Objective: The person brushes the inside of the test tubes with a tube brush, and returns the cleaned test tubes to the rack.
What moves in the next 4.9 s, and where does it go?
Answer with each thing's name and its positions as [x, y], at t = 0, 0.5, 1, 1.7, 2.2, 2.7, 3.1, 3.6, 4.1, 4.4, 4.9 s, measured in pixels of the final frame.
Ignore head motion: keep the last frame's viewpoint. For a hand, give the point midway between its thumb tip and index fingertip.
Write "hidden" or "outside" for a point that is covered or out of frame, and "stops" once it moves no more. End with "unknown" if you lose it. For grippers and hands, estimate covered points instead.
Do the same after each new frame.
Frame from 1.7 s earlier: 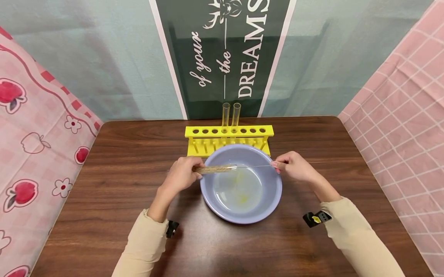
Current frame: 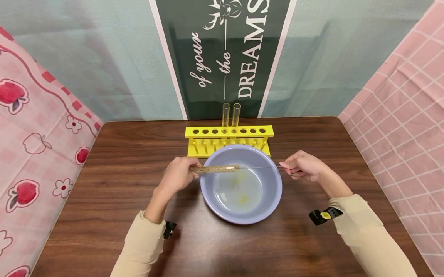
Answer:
wire-handled tube brush: [239, 168] [246, 167] [245, 167] [246, 168] [249, 169] [251, 170] [252, 170] [264, 166] [264, 168] [263, 170] [261, 171]
clear glass test tube: [202, 169] [193, 170] [191, 172] [190, 172] [189, 172] [189, 172] [188, 172] [178, 170] [173, 164] [174, 152] [180, 135]
left hand: [202, 173] [195, 173] [192, 176] [190, 177] [190, 175] [190, 176] [188, 175] [179, 173] [175, 165] [177, 156] [184, 140]
right hand: [290, 170] [296, 170] [294, 171] [295, 173] [301, 174] [305, 174] [304, 175] [315, 172] [315, 175] [314, 176] [312, 178]

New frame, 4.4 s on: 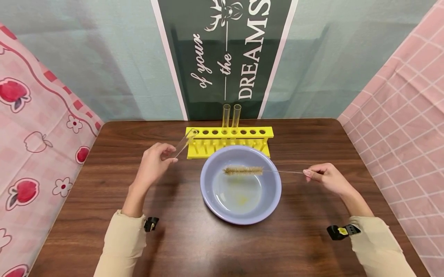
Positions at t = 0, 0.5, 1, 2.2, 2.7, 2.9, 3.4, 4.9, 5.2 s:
clear glass test tube: [175, 152] [180, 135] [187, 116] [192, 122] [194, 128] stops
left hand: [177, 156] [184, 140] [192, 121] [198, 124] [198, 130] [199, 129] [192, 133] [228, 125] [230, 127]
right hand: [313, 178] [312, 179] [311, 181] [310, 185] stops

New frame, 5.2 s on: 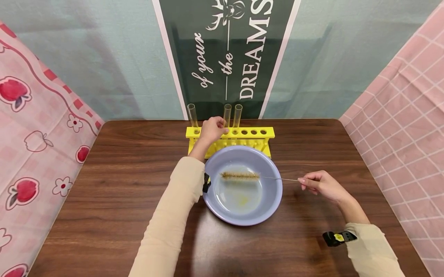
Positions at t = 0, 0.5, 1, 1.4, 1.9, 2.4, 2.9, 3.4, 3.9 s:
wire-handled tube brush: [259, 176] [259, 177] [259, 176] [259, 176] [258, 177] [259, 176] [259, 175] [263, 171] [265, 163]
clear glass test tube: [226, 128] [226, 127] [224, 122] [222, 119] [215, 110] [202, 129] [190, 147] [188, 162] [187, 166]
left hand: [231, 127] [231, 127] [230, 122] [229, 120] [221, 115] [207, 131] [194, 150] [194, 164] [193, 168]
right hand: [309, 187] [309, 186] [309, 186] [308, 186] [308, 185] [308, 184] [308, 183] [311, 179] [314, 171]

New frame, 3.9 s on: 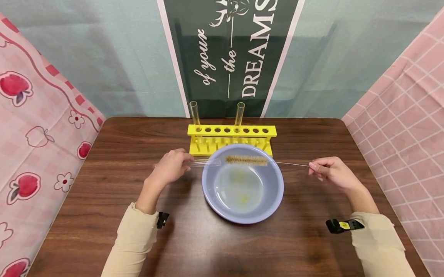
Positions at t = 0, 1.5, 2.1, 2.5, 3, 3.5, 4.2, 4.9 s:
wire-handled tube brush: [267, 162] [262, 165] [246, 166] [243, 165] [228, 171] stops
clear glass test tube: [189, 164] [190, 166] [203, 167] [207, 167] [219, 171] stops
left hand: [195, 166] [197, 170] [211, 170] [215, 171] [227, 175] [228, 175] [227, 178] [217, 173]
right hand: [317, 171] [311, 172] [295, 172] [290, 172] [274, 179] [272, 178] [271, 176] [273, 172]

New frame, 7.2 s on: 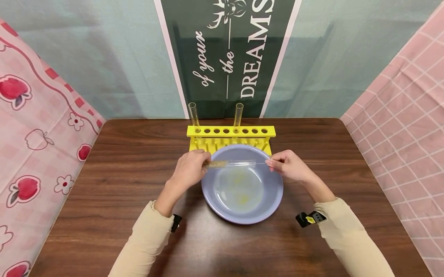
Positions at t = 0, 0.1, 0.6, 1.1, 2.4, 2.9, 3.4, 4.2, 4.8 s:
right hand: [274, 168] [274, 169] [274, 169] [279, 169] [286, 161] [284, 167] [282, 170] [284, 170] [289, 170]

